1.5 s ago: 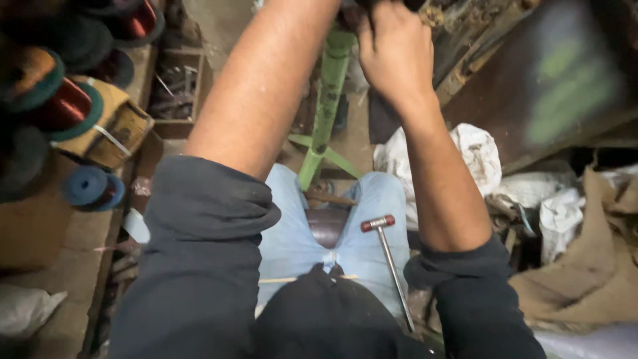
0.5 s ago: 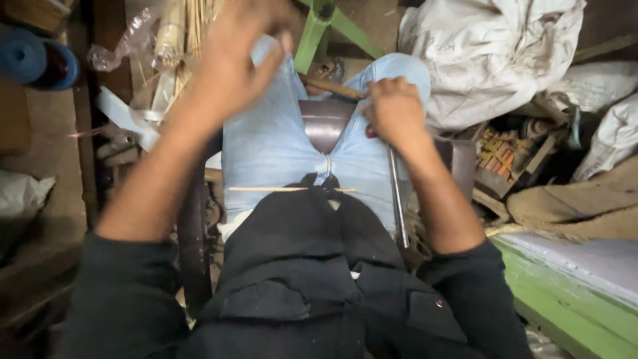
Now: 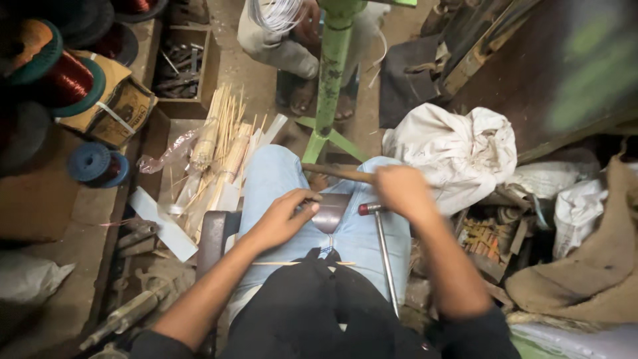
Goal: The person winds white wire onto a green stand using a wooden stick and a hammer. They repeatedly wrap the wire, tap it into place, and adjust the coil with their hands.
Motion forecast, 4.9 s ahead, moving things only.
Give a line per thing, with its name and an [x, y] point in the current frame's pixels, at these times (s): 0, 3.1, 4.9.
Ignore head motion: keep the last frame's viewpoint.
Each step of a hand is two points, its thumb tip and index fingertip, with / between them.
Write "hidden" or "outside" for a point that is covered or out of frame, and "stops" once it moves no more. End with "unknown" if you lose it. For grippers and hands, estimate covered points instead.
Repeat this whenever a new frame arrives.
thick wooden stick: [359, 177] outside outside
left hand: [317, 209]/[318, 199] outside outside
right hand: [375, 184]/[383, 182] outside outside

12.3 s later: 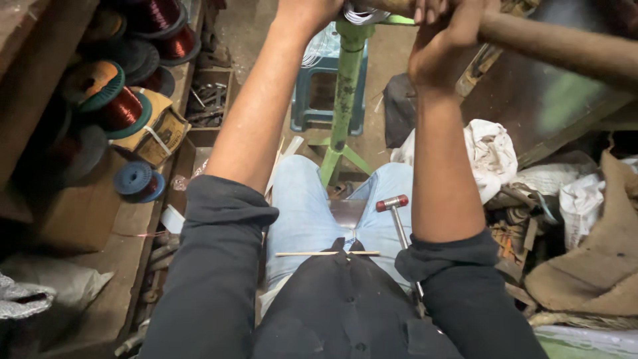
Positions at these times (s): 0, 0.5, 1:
thick wooden stick: [518, 36] [550, 153] [471, 124]
right hand: outside/[454, 3] [574, 131]/[549, 150] [458, 190]/[465, 194]

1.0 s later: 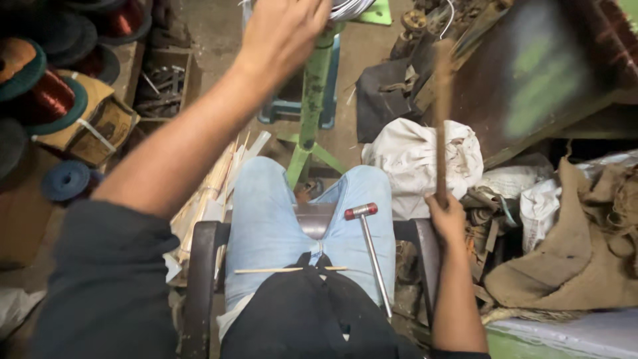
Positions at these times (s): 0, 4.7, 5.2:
right hand: [427, 196]/[433, 198] [326, 1]/outside unknown

